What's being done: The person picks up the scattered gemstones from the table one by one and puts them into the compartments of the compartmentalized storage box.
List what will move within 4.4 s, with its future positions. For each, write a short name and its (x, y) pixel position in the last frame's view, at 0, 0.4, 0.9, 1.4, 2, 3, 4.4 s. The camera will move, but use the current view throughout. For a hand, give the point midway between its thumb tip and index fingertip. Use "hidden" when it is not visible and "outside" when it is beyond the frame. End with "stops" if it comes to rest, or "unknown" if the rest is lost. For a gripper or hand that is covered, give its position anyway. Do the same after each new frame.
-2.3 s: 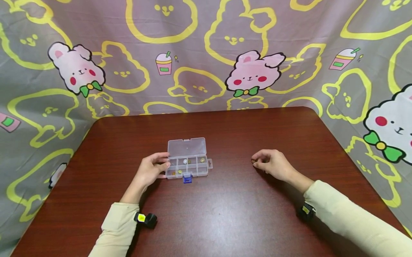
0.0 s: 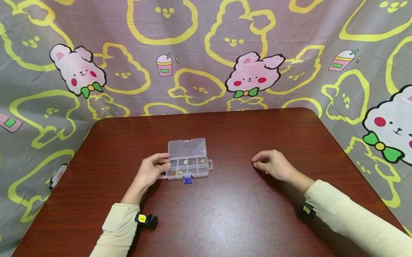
small amber gemstone: (253, 163) (253, 163) (251, 164) (246, 163) (236, 165) (216, 165) (195, 167)
right hand: (254, 164) (254, 165) (252, 165) (248, 165) (237, 167) (217, 167) (195, 169)

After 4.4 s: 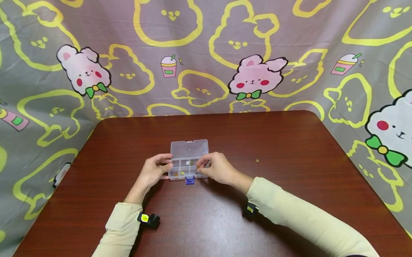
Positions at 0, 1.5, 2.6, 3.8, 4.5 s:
right hand: (197, 169) (195, 169) (219, 165) (253, 163) (257, 161)

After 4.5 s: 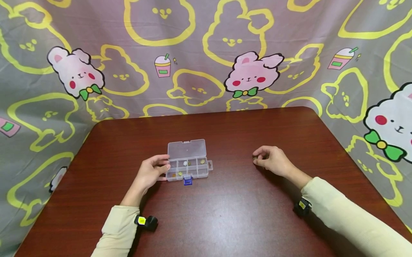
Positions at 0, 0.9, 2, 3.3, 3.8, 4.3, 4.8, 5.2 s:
small yellowish gemstone: (254, 158) (254, 158) hidden (255, 158) (253, 159) (243, 161) (230, 164) (220, 165)

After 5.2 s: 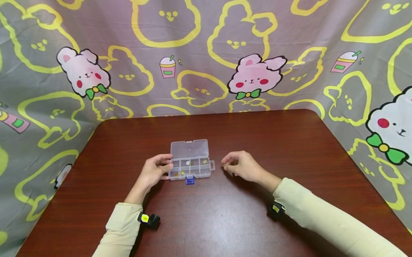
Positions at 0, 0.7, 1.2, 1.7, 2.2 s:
small yellowish gemstone: (223, 165) (210, 165) (205, 166) (204, 167) hidden
right hand: (223, 167) (210, 167) (204, 168) (203, 169) unknown

